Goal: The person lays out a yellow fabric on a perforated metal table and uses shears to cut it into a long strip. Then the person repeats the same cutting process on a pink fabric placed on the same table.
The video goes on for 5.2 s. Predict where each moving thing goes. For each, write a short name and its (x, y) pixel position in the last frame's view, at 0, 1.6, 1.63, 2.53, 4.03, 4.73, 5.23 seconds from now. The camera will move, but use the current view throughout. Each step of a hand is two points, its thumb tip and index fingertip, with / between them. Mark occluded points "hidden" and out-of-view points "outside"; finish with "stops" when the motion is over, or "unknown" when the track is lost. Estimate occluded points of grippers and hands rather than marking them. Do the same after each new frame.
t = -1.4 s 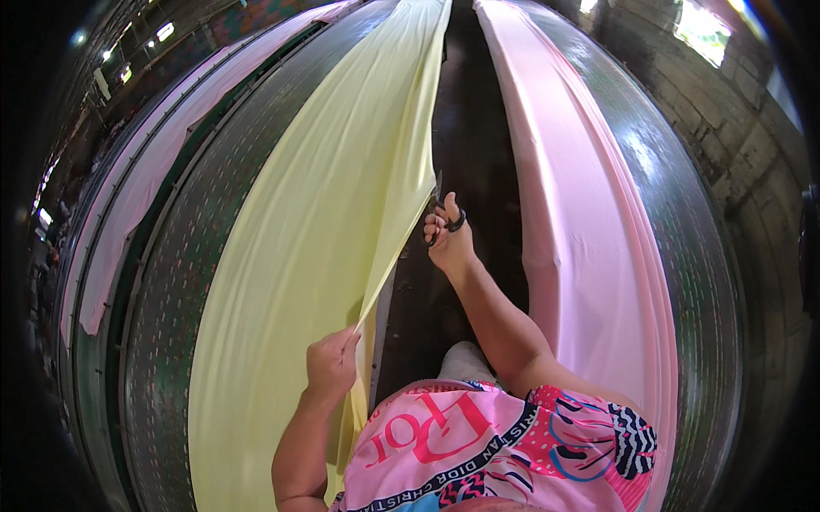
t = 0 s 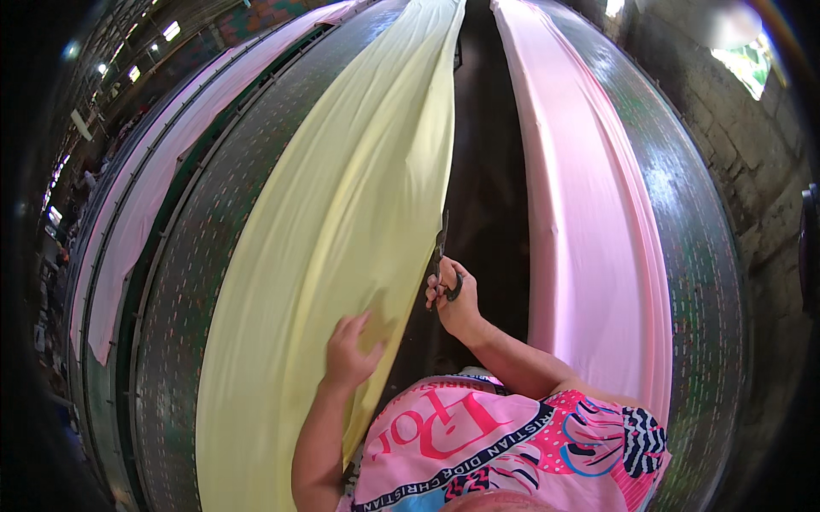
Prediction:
black-handled shears: (439, 253) (420, 135) (416, 136) (439, 136) (452, 92) (461, 86) (453, 98)
long yellow fabric: (336, 243) (344, 159) (340, 161) (363, 134) (383, 88) (387, 98) (390, 82)
left hand: (376, 342)/(366, 315) (319, 315)/(321, 316) (314, 318)/(316, 319) (431, 159)/(427, 145) (386, 154)/(386, 151) (368, 174)/(366, 176) (427, 126)/(421, 113)
right hand: (445, 258)/(438, 267) (431, 127)/(422, 141) (422, 130)/(415, 140) (443, 136)/(438, 145) (465, 81)/(451, 95) (467, 76)/(456, 92) (459, 96)/(455, 108)

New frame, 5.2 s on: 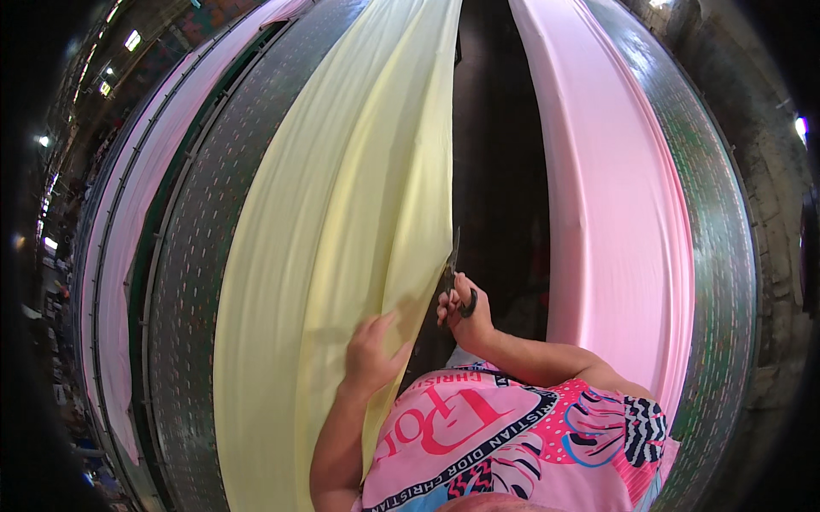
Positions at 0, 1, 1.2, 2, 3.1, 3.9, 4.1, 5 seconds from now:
black-handled shears: (452, 269) (463, 255) (460, 237) (463, 121) (472, 66) (461, 82) (463, 83) (461, 74)
long yellow fabric: (336, 237) (355, 221) (350, 223) (352, 145) (369, 112) (389, 64) (389, 73) (391, 73)
left hand: (404, 342)/(394, 317) (443, 266)/(440, 265) (436, 261)/(436, 264) (347, 288)/(349, 284) (347, 281)/(343, 276) (454, 97)/(451, 92) (455, 94)/(453, 92) (454, 80)/(451, 86)
right hand: (463, 271)/(454, 290) (473, 262)/(456, 271) (471, 236)/(460, 259) (483, 113)/(460, 126) (480, 56)/(474, 71) (466, 80)/(458, 91) (466, 81)/(459, 91) (470, 69)/(463, 83)

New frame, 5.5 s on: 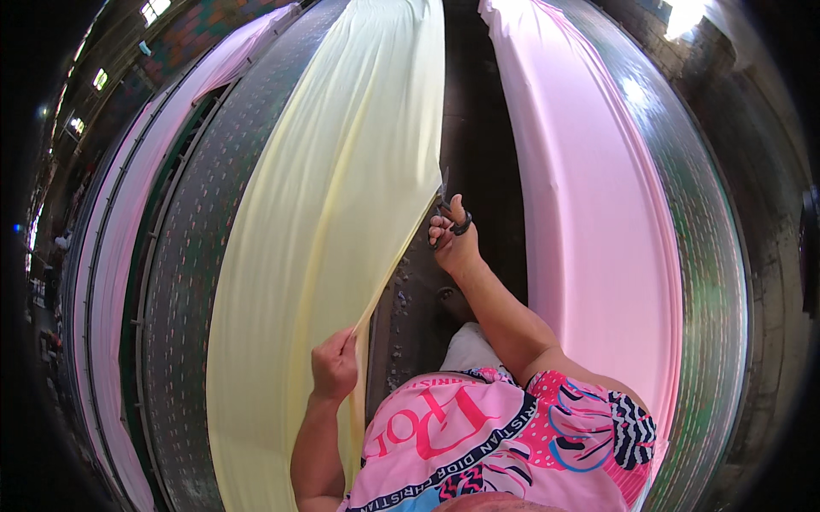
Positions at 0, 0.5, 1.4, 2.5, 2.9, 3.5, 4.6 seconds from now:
black-handled shears: (442, 205) (447, 124) (443, 109) (438, 125) (434, 120) (439, 118) (429, 94)
long yellow fabric: (323, 237) (336, 164) (344, 136) (361, 110) (360, 109) (368, 105) (364, 81)
left hand: (352, 341)/(354, 335) (295, 382)/(298, 382) (335, 267)/(328, 254) (430, 134)/(425, 136) (429, 124)/(426, 127) (433, 124)/(429, 130) (412, 122)/(406, 111)
right hand: (462, 199)/(444, 213) (466, 114)/(447, 128) (449, 94)/(437, 110) (448, 119)/(437, 135) (444, 115)/(431, 128) (452, 112)/(438, 127) (443, 88)/(426, 100)

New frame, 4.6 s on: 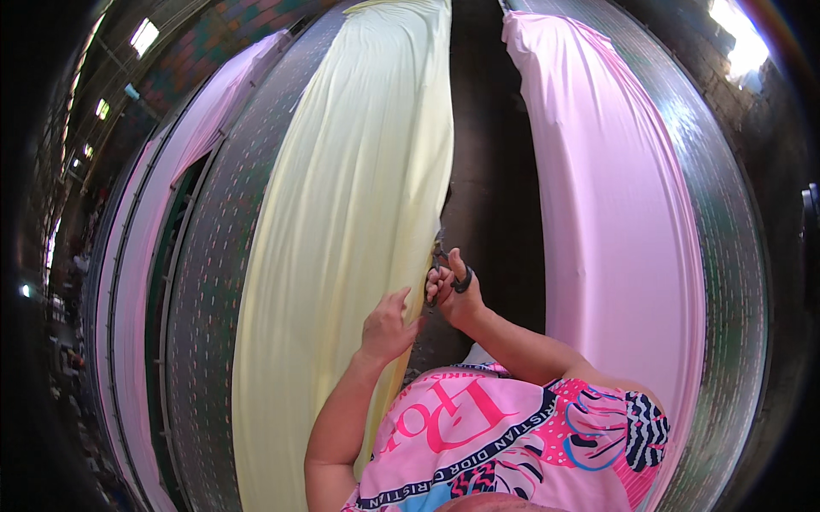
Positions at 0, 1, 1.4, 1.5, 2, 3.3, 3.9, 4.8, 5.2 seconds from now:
black-handled shears: (438, 260) (497, 189) (479, 139) (470, 138) (477, 147) (473, 169) (473, 154) (472, 99) (456, 90)
long yellow fabric: (343, 243) (396, 192) (380, 160) (372, 164) (367, 182) (389, 148) (392, 139) (383, 114) (372, 115)
left hand: (416, 314)/(408, 291) (440, 267)/(441, 265) (399, 292)/(400, 289) (394, 296)/(394, 293) (375, 296)/(373, 296) (460, 165)/(458, 169) (459, 158)/(457, 162) (381, 189)/(380, 193) (357, 220)/(356, 224)
right hand: (459, 250)/(435, 265) (522, 177)/(495, 193) (498, 126)/(475, 146) (491, 122)/(470, 143) (489, 133)/(478, 153) (491, 161)/(470, 180) (491, 147)/(471, 163) (486, 87)/(473, 105) (469, 84)/(454, 102)

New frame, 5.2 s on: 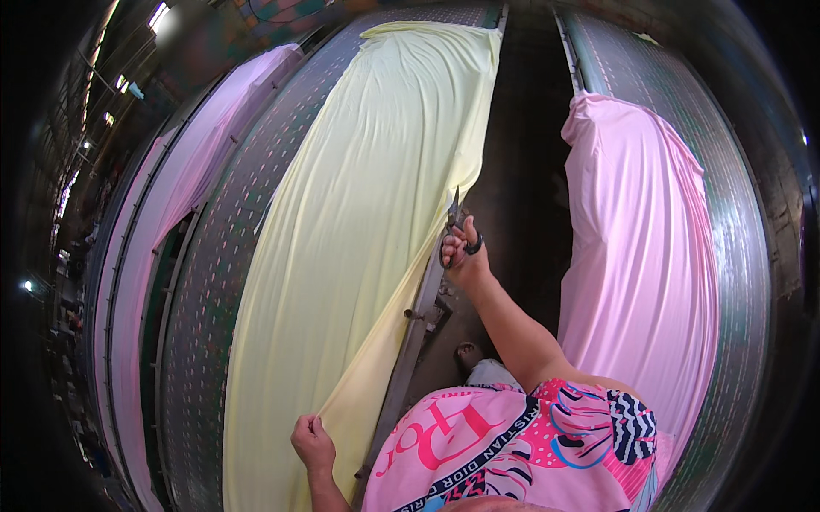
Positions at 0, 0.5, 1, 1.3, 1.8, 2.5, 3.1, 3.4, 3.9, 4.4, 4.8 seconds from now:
black-handled shears: (454, 220) (490, 267) (491, 257) (484, 251) (472, 261) (478, 264) (476, 224) (474, 203) (475, 201) (482, 216) (450, 212)
long yellow fabric: (341, 250) (359, 248) (356, 256) (354, 251) (366, 234) (379, 226) (364, 207) (356, 201) (350, 197) (349, 194) (354, 166)
left hand: (316, 422)/(316, 423) (332, 425)/(333, 426) (340, 427)/(340, 428) (331, 408)/(329, 406) (454, 274)/(448, 260) (460, 275)/(460, 271) (389, 312)/(391, 307) (346, 335)/(348, 330) (344, 319)/(344, 318) (425, 275)/(421, 242) (439, 232)/(434, 227)
right hand: (472, 220)/(451, 231) (511, 265)/(490, 272) (512, 252)/(491, 262) (503, 246)/(484, 258) (493, 258)/(472, 270) (501, 264)/(476, 274) (505, 210)/(474, 227) (498, 195)/(475, 215) (490, 195)/(473, 213) (499, 207)/(483, 228) (466, 208)/(454, 234)

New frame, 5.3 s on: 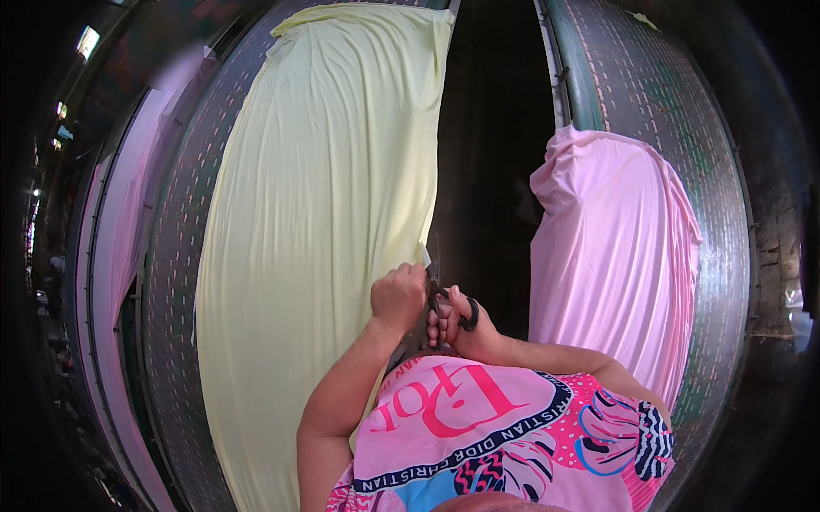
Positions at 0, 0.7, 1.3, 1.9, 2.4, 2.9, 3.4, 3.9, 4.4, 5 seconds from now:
black-handled shears: (434, 284) (449, 279) (452, 259) (447, 187) (417, 137) (447, 157) (464, 166) (452, 129) (450, 96) (404, 55)
long yellow fabric: (313, 243) (339, 243) (339, 241) (319, 223) (308, 169) (330, 151) (342, 155) (339, 140) (345, 95) (307, 85)
left hand: (420, 278)/(416, 280) (433, 266)/(432, 265) (434, 266)/(431, 266) (379, 279)/(379, 277) (315, 284)/(316, 282) (427, 194)/(416, 168) (442, 158)/(439, 159) (419, 161)/(418, 161) (391, 152)/(392, 152) (372, 99)/(364, 81)
right hand: (455, 285)/(437, 305) (474, 286)/(448, 297) (476, 258)/(446, 267) (470, 180)/(445, 194) (434, 139)/(413, 151) (466, 155)/(443, 170) (489, 164)/(461, 182) (474, 119)/(449, 138) (469, 87)/(450, 105) (421, 58)/(402, 65)

